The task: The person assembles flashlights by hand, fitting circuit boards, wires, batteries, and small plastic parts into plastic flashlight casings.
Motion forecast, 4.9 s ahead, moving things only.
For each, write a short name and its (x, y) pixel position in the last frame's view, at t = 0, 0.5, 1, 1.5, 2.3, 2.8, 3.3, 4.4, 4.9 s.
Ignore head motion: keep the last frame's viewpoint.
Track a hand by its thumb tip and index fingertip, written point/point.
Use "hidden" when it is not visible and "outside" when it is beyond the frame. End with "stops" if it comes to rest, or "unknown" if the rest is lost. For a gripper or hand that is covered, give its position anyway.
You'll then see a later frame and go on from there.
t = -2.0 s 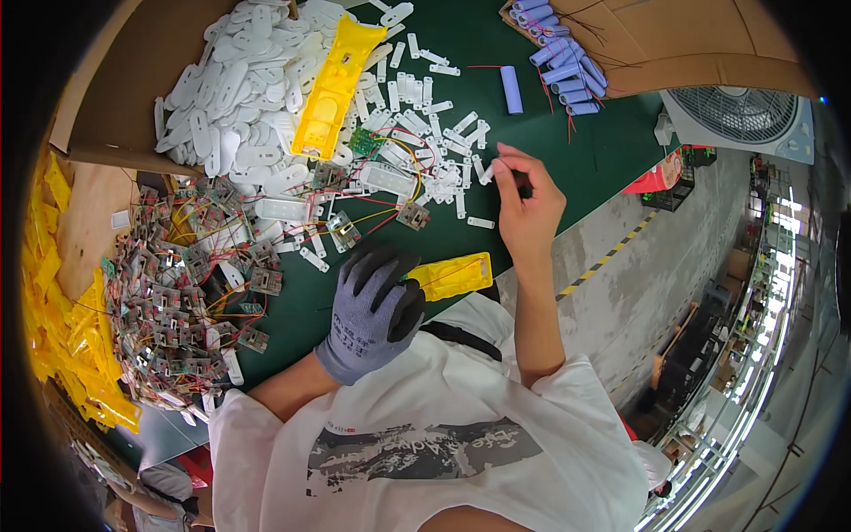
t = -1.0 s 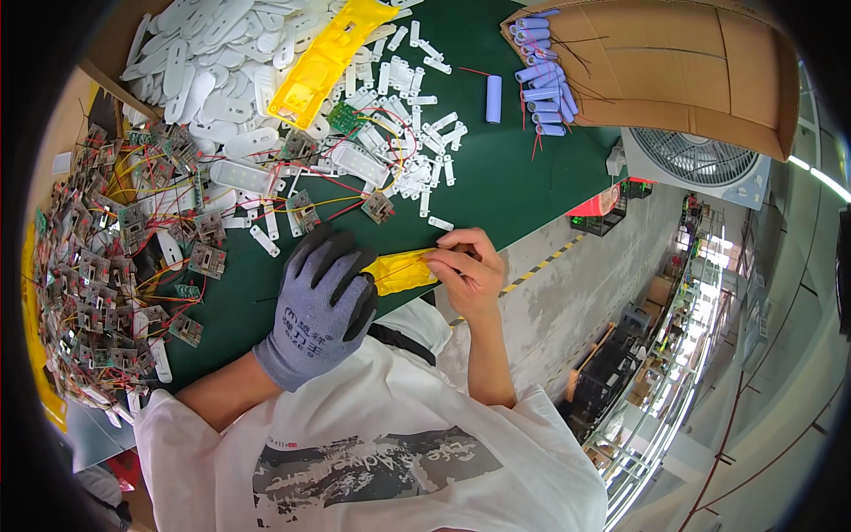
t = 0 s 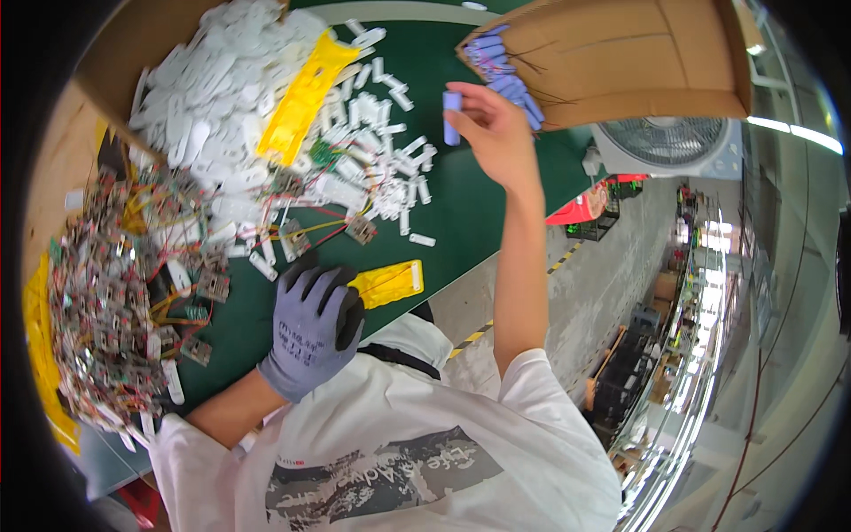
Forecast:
yellow flashlight casing: (360, 289) (365, 295) (363, 292) (358, 299) (348, 245) (322, 255) (324, 261) (331, 270) (329, 266)
purple battery with wires: (452, 118) (401, 285) (391, 293) (391, 296) (355, 279) (314, 298) hidden hidden hidden
white oval plastic cover: hidden hidden hidden hidden hidden hidden (365, 161) (364, 282) (369, 283)
left hand: (345, 308)/(350, 294) (357, 316)/(354, 297) (356, 317)/(360, 292) (378, 400)/(407, 391) (354, 315)/(317, 223) (348, 286)/(316, 240) (333, 282)/(295, 218) (315, 281)/(316, 232) (323, 286)/(322, 239)
right hand: (445, 127)/(451, 100) (403, 299)/(387, 280) (390, 300)/(387, 283) (388, 309)/(378, 266) (369, 290)/(369, 244) (273, 185)/(269, 163) (359, 165)/(365, 145) (341, 286)/(355, 281) (361, 285)/(361, 286)

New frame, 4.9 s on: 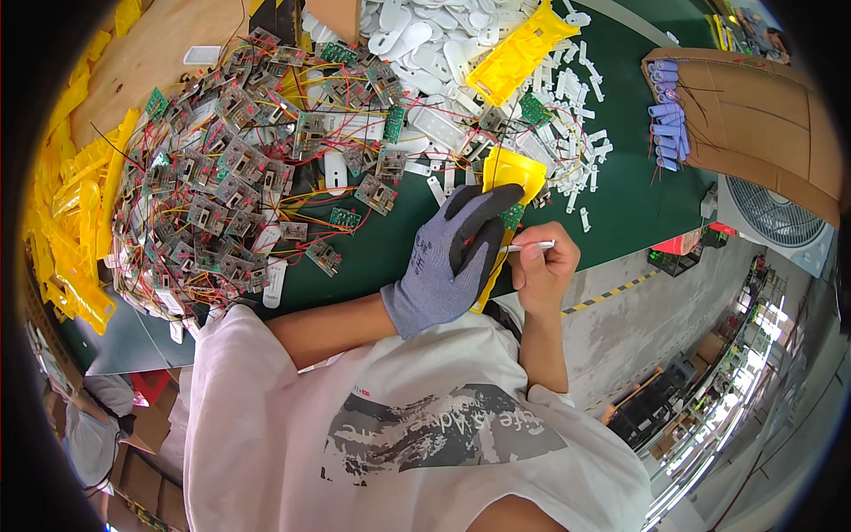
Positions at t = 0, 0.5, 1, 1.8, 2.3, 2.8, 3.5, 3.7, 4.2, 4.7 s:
yellow flashlight casing: (505, 217) (503, 222) (501, 221) (502, 220) (502, 224) (467, 205) (611, 191) (629, 177) (610, 49) outside
purple battery with wires: hidden hidden hidden hidden hidden hidden (613, 221) (630, 198) (616, 65) outside
white oval plastic cover: (529, 246) (524, 229) (517, 229) (515, 234) (516, 235) hidden hidden hidden hidden hidden
left hand: (489, 233)/(508, 189) (493, 240)/(511, 204) (496, 236)/(508, 199) (494, 241)/(508, 209) (494, 246)/(512, 215) (471, 230)/(478, 192) (485, 269)/(508, 220) (491, 276)/(518, 245) (503, 283)/(522, 255) (502, 282)/(521, 252)
right hand: (524, 245)/(518, 245) (511, 239)/(530, 212) (501, 248)/(520, 202) (498, 255)/(521, 214) (502, 253)/(518, 217) (484, 258)/(504, 207) (586, 237)/(616, 220) (614, 213)/(640, 202) (605, 86)/(631, 89) (589, 37)/(600, 20)

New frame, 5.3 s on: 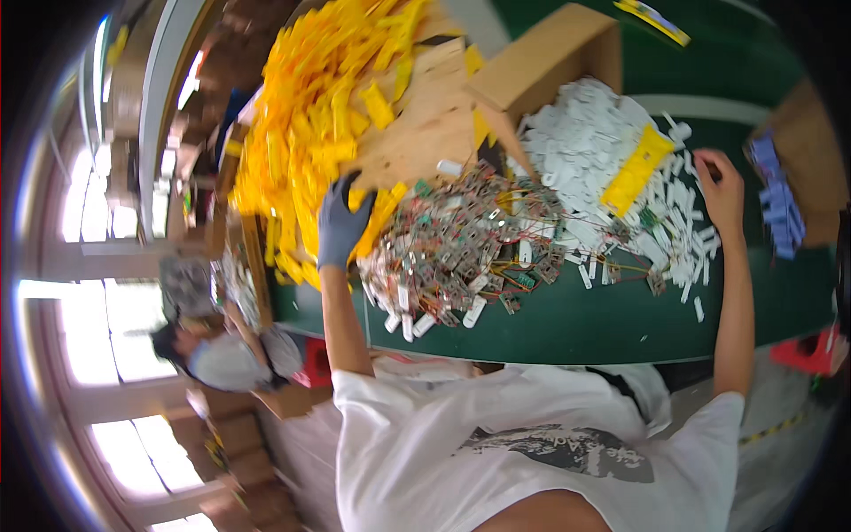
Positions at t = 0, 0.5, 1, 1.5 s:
yellow flashlight casing: hidden (331, 201) (345, 223) (567, 208)
green circuit board with wires: (648, 218) (648, 218) (655, 199) (662, 175)
left hand: (375, 198)/(362, 176) (345, 194)/(336, 186) (359, 202)/(321, 197) (551, 221)/(589, 185)
right hand: (700, 162)/(699, 155) (668, 168)/(669, 157) (644, 206)/(663, 210) (671, 177)/(666, 200)

